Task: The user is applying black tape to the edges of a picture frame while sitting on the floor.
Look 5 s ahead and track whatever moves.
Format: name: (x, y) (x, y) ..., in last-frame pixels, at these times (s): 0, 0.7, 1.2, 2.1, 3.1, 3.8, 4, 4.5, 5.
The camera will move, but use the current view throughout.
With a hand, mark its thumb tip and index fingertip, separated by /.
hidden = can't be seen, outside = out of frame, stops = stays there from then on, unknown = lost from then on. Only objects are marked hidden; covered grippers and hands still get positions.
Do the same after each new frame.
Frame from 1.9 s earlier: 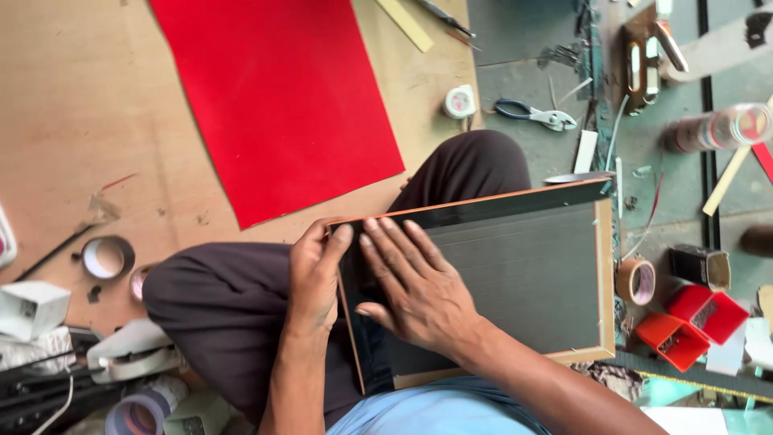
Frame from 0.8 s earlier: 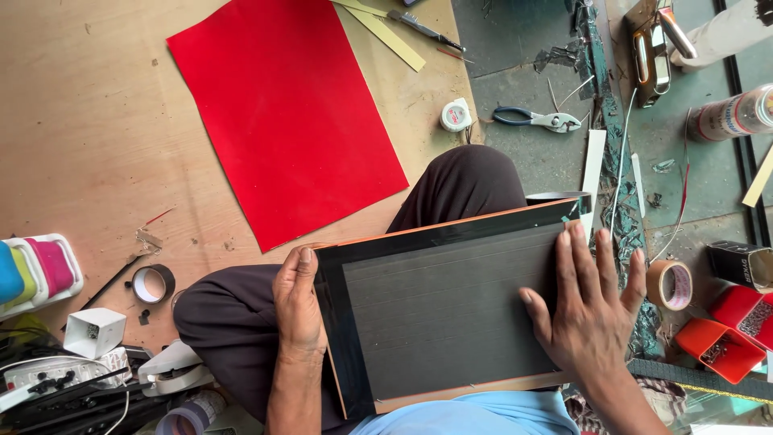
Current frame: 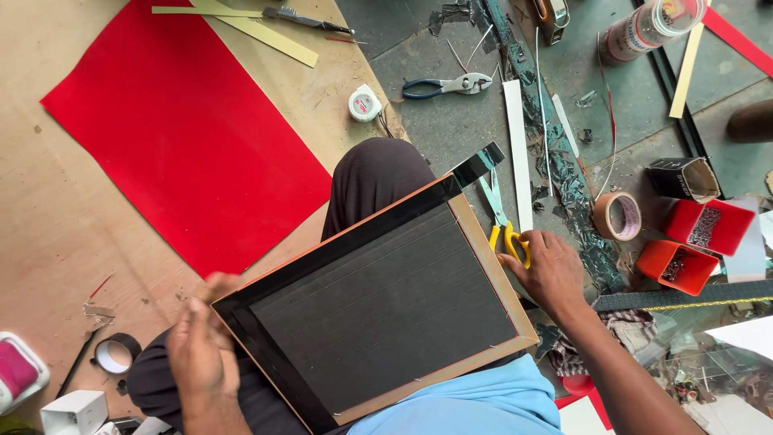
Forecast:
black tape roll: (478, 163) (473, 171) (489, 160) (502, 161) (501, 163) (501, 164) (502, 149) (477, 57) (471, 59)
yellow-handled scissors: (502, 226) (502, 225) (502, 225) (497, 229) (532, 267) (498, 261) (498, 258) (499, 237) (484, 251)
red and white paper strip: (518, 155) (516, 156) outside (639, 103) stops
left hand: (189, 296)/(216, 280) (489, 153)/(455, 157) (480, 169)/(489, 162) (482, 176)/(495, 161) (476, 172)/(493, 162) (473, 172)/(491, 161) (476, 163)/(491, 154) (464, 80)/(469, 65) (462, 79)/(464, 62)
right hand: (500, 258)/(523, 238) (519, 210)/(539, 207) (694, 154)/(713, 131) (497, 255)/(512, 241) (545, 307)/(534, 296) (515, 314)/(509, 289) (517, 306)/(509, 290) (498, 240)/(506, 212) (445, 228)/(451, 182)

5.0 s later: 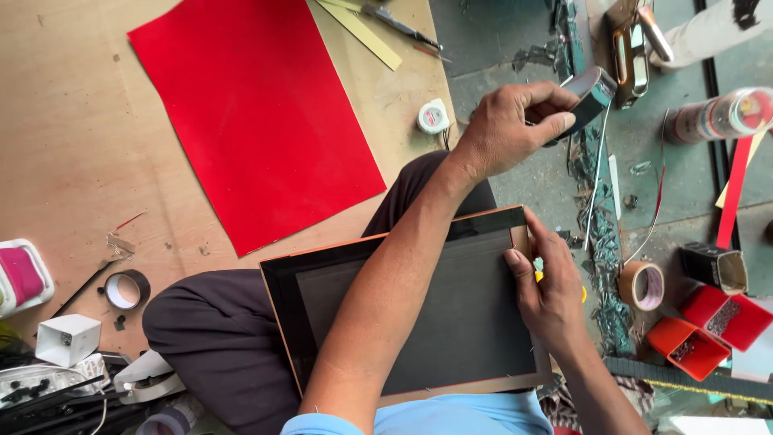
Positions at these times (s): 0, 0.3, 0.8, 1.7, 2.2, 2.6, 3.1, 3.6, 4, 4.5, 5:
black tape roll: (580, 103) (532, 112) (431, 300) (422, 306) (501, 274) (560, 250) (631, 222) (580, 222) (563, 207) stops
left hand: (570, 119)/(574, 103) (519, 157)/(527, 134) (416, 342)/(420, 330) (385, 340)/(371, 291) (275, 298)/(271, 302) (275, 273)/(274, 282) (283, 270)/(280, 281) (282, 270)/(276, 281) (285, 270)/(279, 281) (281, 267)/(278, 276) (268, 270)/(277, 279)
right hand: (510, 253)/(529, 212) (519, 258)/(532, 231) (437, 344)/(441, 319) (418, 348)/(430, 332) unknown

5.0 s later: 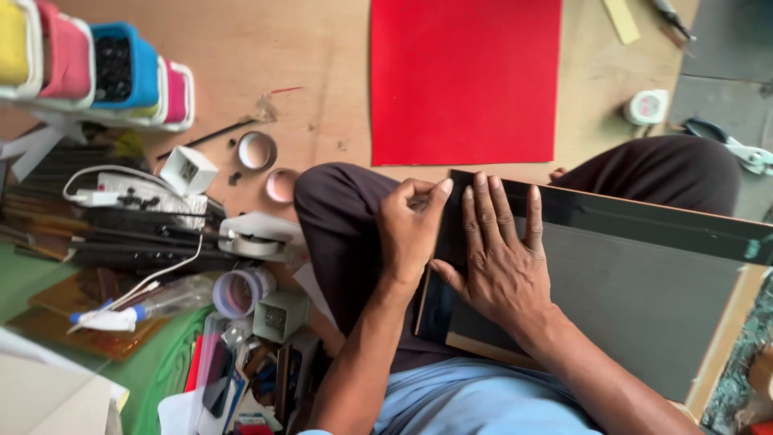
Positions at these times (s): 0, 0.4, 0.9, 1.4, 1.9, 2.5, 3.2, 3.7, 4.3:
wooden picture frame: (586, 296) (590, 298) (590, 292) (573, 277) (569, 279) (558, 281) stops
yellow-handled scissors: (738, 337) (738, 337) (738, 337) (720, 325) (708, 317) (689, 309) (685, 379) (705, 339) (710, 365)
left hand: (446, 182)/(443, 195) (400, 171)/(426, 172) (470, 186)/(483, 177) (449, 171)/(464, 173) (432, 153)/(445, 170) outside outside outside outside
right hand: (430, 265)/(469, 189) (415, 280)/(418, 217) (546, 283)/(612, 218) (664, 304)/(756, 261) (691, 341)/(726, 330) (672, 336)/(707, 326) outside/(681, 399) (683, 381)/(683, 357) (730, 286)/outside

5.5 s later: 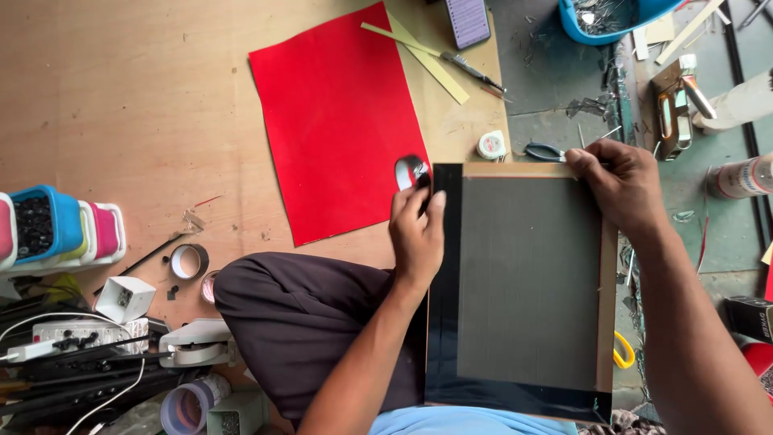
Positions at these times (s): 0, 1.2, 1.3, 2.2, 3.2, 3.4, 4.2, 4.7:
wooden picture frame: (522, 290) (512, 288) (512, 287) (511, 282) (511, 282) (511, 282) (506, 271) (505, 272)
black tape roll: (411, 174) (398, 180) (398, 180) (504, 232) (525, 242) (549, 255) (663, 171) (654, 166)
left hand: (444, 192)/(439, 185) (425, 202)/(425, 200) (424, 203)/(425, 199) (500, 265)/(492, 257) (483, 246)/(471, 246) (464, 235)/(452, 239) (425, 162)/(416, 174) (424, 166)/(418, 176)
right hand: (573, 153)/(576, 170) (620, 135)/(595, 157) (621, 134)/(597, 153) (532, 267)/(533, 211) (531, 288)/(545, 264) (557, 297)/(574, 273) (626, 168)/(655, 173) (617, 168)/(648, 169)

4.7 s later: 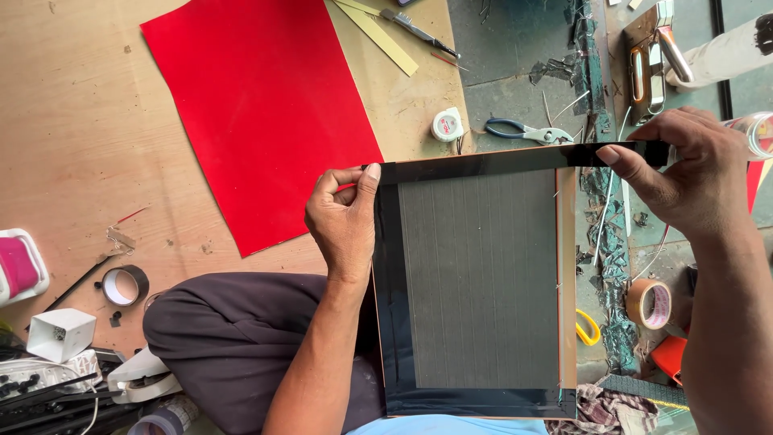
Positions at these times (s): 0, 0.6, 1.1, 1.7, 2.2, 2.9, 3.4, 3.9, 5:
wooden picture frame: (476, 285) (477, 285) (476, 285) (476, 287) (479, 292) (479, 300) (475, 311) (478, 305) (474, 288)
black tape roll: (644, 153) (641, 150) (639, 152) (635, 149) (592, 157) hidden hidden hidden hidden
left hand: (373, 167)/(368, 179) (375, 165)/(366, 179) (377, 168)/(367, 181) (377, 167)/(343, 160) (360, 169)/(376, 163) (348, 167)/(376, 160) (312, 172)/(370, 170) (358, 175)/(368, 176) (391, 128)/(396, 125)
right hand: (600, 156)/(635, 154) (600, 153)/(632, 154) (596, 151)/(626, 154) (597, 147)/(621, 155) (586, 150)/(596, 129) (357, 248)/(394, 165) (353, 319)/(354, 246) (368, 259)/(387, 184) (589, 314)/(603, 292)

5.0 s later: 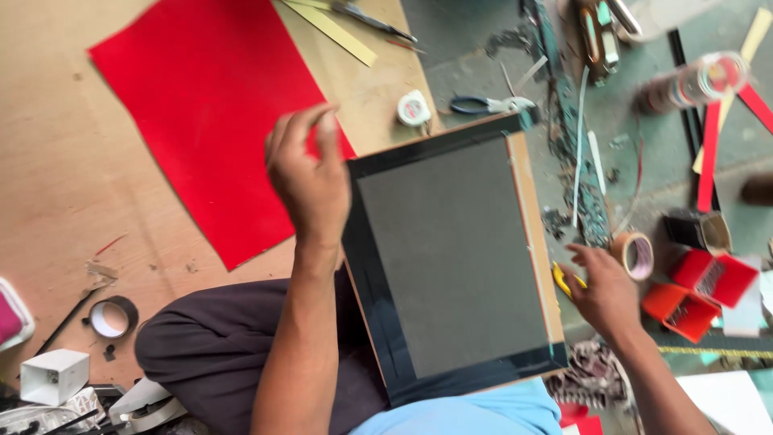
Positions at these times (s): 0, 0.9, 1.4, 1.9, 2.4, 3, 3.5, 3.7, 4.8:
wooden picture frame: (449, 260) (449, 260) (449, 260) (449, 260) (449, 260) (449, 260) (435, 263) (438, 267) (450, 291)
black tape roll: hidden (521, 120) (542, 133) (579, 121) (592, 105) (538, 1) outside outside (475, 240)
yellow-handled scissors: (564, 279) (550, 262) (551, 263) (537, 221) (539, 221) (541, 238) (541, 238) (541, 238) hidden
left hand: (332, 116)/(337, 112) (518, 123)/(495, 119) (555, 139)/(543, 140) (576, 120)/(572, 124) (580, 111)/(579, 111) (548, 29)/(541, 23) (538, 24)/(530, 21) (536, 15)/(530, 2) (440, 263)/(431, 249)
right hand: (561, 269)/(571, 246) (557, 295)/(553, 282) (555, 315)/(541, 285) (536, 280)/(536, 259) (538, 277)/(536, 264) (537, 214)/(550, 176) (511, 177)/(512, 146) (519, 186)/(516, 165) (476, 283)/(491, 266)

